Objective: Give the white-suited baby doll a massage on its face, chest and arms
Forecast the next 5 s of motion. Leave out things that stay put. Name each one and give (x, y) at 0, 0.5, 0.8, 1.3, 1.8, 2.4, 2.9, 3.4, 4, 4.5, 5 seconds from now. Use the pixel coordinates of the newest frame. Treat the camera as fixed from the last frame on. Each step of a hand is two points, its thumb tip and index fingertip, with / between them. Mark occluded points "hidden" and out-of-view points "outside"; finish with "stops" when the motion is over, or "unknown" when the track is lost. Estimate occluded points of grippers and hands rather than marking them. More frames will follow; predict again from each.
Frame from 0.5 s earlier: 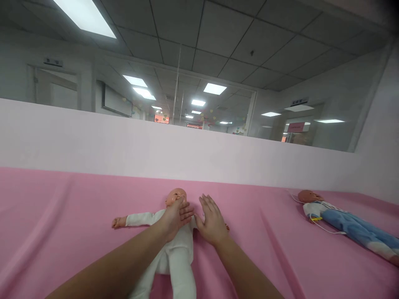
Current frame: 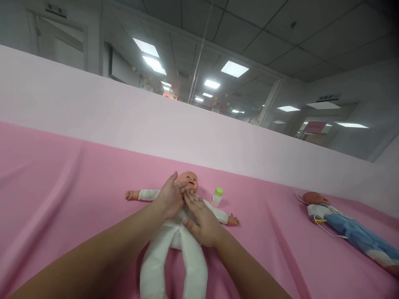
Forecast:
left hand: (177, 173)/(191, 182) (183, 176)/(196, 185) (175, 170)/(182, 177) (176, 169)/(184, 176) (197, 188)/(200, 187) (179, 210)/(178, 197) (181, 209)/(181, 195) (173, 203)/(176, 193) (190, 226)/(200, 218) (174, 201)/(172, 192) (175, 202)/(175, 192)
right hand: (180, 222)/(183, 194) (182, 220)/(187, 191) (174, 235)/(180, 191) (176, 237)/(179, 196) (196, 212)/(192, 191) (192, 211)/(195, 196) (195, 213)/(193, 198) (173, 231)/(167, 218) (194, 205)/(194, 196) (187, 215)/(180, 209) (189, 208)/(192, 196)

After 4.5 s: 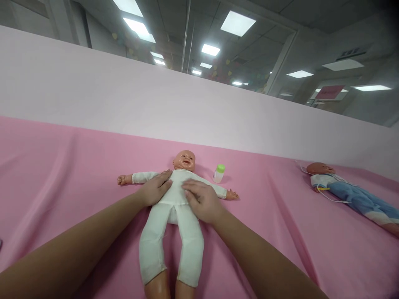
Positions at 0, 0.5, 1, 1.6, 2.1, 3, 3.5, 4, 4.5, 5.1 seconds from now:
left hand: (172, 181)/(171, 172) (173, 182)/(173, 172) (190, 201)/(196, 188) (173, 180)/(172, 172) (165, 181)/(167, 174) (142, 172)/(135, 163) unknown
right hand: (186, 193)/(179, 188) (189, 187)/(191, 175) (192, 188)/(192, 177) (173, 220)/(164, 202) (201, 189)/(201, 186) (225, 178)/(227, 180) (225, 177)/(224, 180) (224, 176)/(222, 182) (225, 181)/(222, 182) (222, 186)/(219, 183)

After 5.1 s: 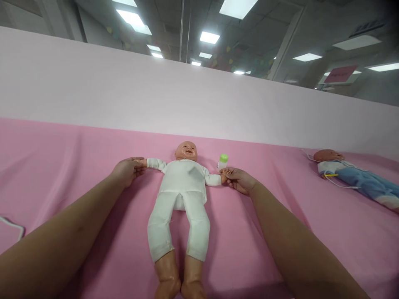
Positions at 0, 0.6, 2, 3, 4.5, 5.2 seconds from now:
left hand: (144, 164)/(145, 160) (142, 162)/(144, 160) (150, 163)/(147, 160) (150, 159)/(147, 161) (153, 160)/(151, 159) (158, 160)/(156, 162)

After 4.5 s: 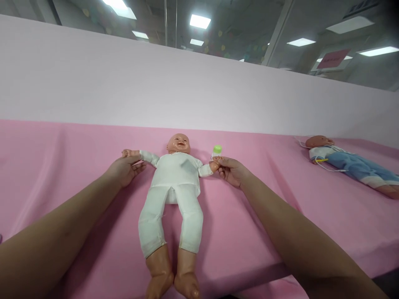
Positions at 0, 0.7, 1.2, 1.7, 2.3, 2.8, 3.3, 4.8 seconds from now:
left hand: (143, 155)/(140, 154) (147, 155)/(146, 157) (166, 174)/(171, 160) (151, 157)/(149, 158) (158, 162)/(158, 159) (167, 172)/(171, 160) (156, 160)/(155, 159) (162, 168)/(161, 158)
right hand: (217, 161)/(214, 160) (211, 164)/(214, 160) (201, 178)/(189, 170) (211, 163)/(212, 160) (207, 165)/(210, 153) (204, 177)/(192, 169) (208, 166)/(209, 161) (202, 177)/(194, 166)

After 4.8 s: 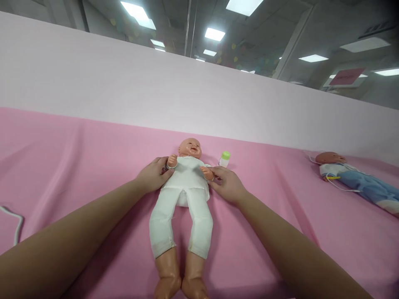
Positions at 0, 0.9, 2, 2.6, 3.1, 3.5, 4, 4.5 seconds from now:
left hand: (172, 170)/(172, 159) (161, 155)/(162, 160) (166, 164)/(164, 162) (168, 164)/(164, 162) (166, 162)/(163, 163) (173, 171)/(174, 161) (165, 163)/(163, 163) (168, 165)/(165, 165)
right hand: (211, 182)/(204, 170) (221, 168)/(221, 168) (219, 172)/(218, 171) (218, 172)/(218, 172) (218, 169)/(218, 170) (210, 180)/(207, 166) (217, 171)/(218, 164) (218, 171)/(220, 165)

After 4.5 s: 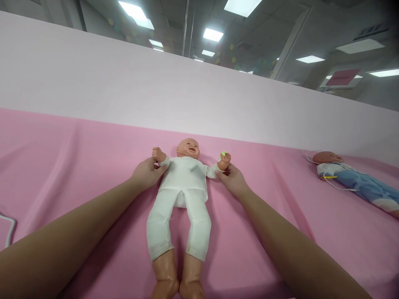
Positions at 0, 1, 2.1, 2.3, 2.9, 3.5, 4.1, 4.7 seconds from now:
right hand: (217, 172)/(218, 165) (215, 174)/(215, 171) (209, 182)/(204, 170) (209, 182)/(205, 170) (211, 178)/(210, 173) stops

